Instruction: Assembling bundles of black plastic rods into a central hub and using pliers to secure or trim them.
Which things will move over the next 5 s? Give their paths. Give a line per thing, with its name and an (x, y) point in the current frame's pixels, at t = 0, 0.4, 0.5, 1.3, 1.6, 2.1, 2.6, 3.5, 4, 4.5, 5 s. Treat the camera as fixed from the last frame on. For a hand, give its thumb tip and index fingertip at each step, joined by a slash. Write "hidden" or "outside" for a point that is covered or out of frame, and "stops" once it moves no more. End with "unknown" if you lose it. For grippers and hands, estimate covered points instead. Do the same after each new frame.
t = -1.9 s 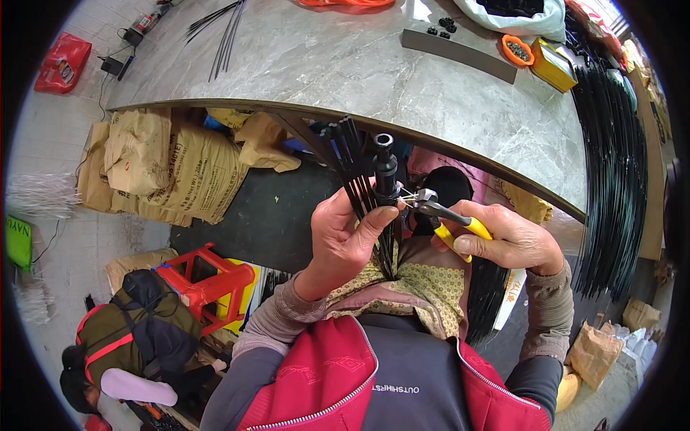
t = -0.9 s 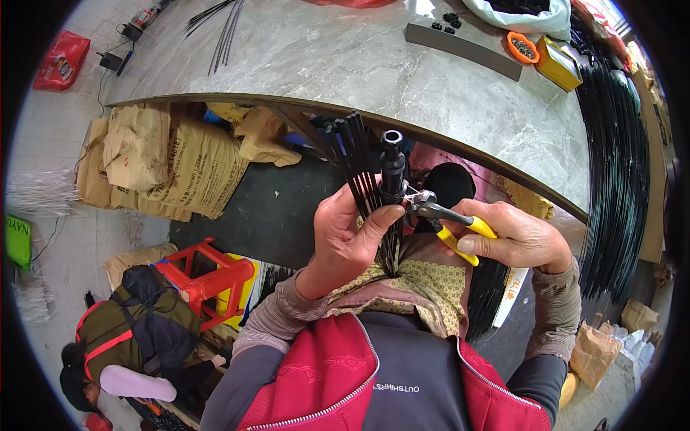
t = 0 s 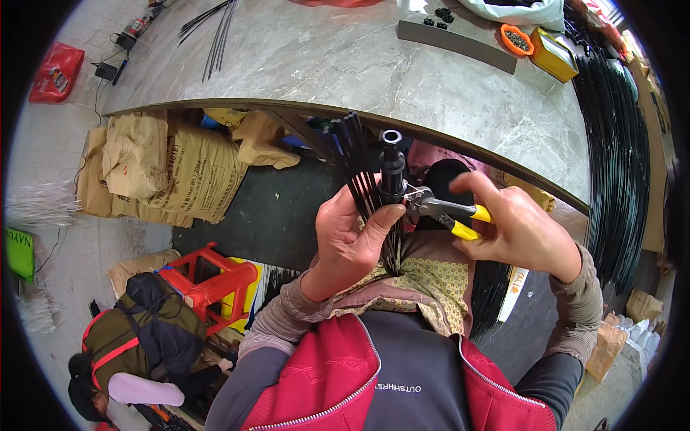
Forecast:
black rod bundle with central hub: (383, 191) (370, 189) (370, 188) (383, 194) (378, 191) (384, 194) (390, 192) (396, 184) (403, 191) (402, 187) (397, 181)
yellow-handled pliers: (448, 213) (450, 203) (448, 205) (443, 230) (454, 208) (441, 229) (452, 231) (456, 219) (464, 230) (460, 230) (468, 216)
left hand: (400, 207)/(395, 184) (388, 203)/(383, 176) (390, 202)/(383, 175) (405, 216)/(401, 184) (399, 205)/(392, 181) (405, 213)/(403, 183) (409, 209)/(406, 180) (413, 203)/(410, 173) (418, 211)/(416, 179) (416, 206)/(418, 179) (414, 198)/(416, 175)
right hand: (461, 260)/(464, 215) (477, 224)/(466, 179) (474, 227)/(470, 185) (446, 283)/(453, 249) (478, 228)/(482, 176) (446, 271)/(459, 238) (456, 271)/(463, 225) (473, 239)/(481, 188) (475, 260)/(461, 216) (466, 259)/(460, 234) (479, 250)/(483, 233)

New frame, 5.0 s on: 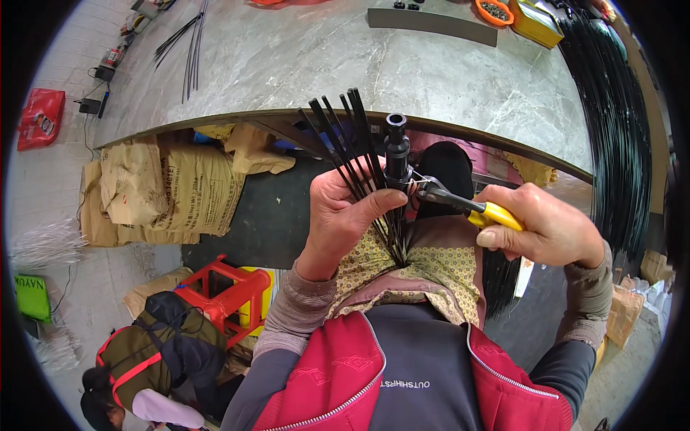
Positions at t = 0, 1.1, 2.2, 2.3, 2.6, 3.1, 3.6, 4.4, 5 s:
black rod bundle with central hub: (384, 178) (370, 174) (352, 180) (353, 180) (354, 182) (355, 181) (361, 179) (386, 177) (405, 172)
yellow-handled pliers: (464, 205) (448, 205) (424, 210) (423, 210) (422, 211) (424, 212) (428, 215) (452, 171) (452, 175)
left hand: (404, 194)/(402, 170) (391, 187)/(391, 166) (370, 188)/(369, 170) (371, 192)/(370, 174) (375, 193)/(374, 176) (378, 193)/(376, 172) (381, 194)/(380, 174) (408, 189)/(401, 169) (410, 182)/(403, 159)
right hand: (478, 241)/(481, 220) (455, 241)/(464, 224) (424, 233)/(421, 223) (422, 233)/(418, 224) (422, 236)/(418, 227) (424, 235)/(419, 230) (428, 241)/(429, 238) (415, 210)/(429, 170) (414, 212)/(430, 182)

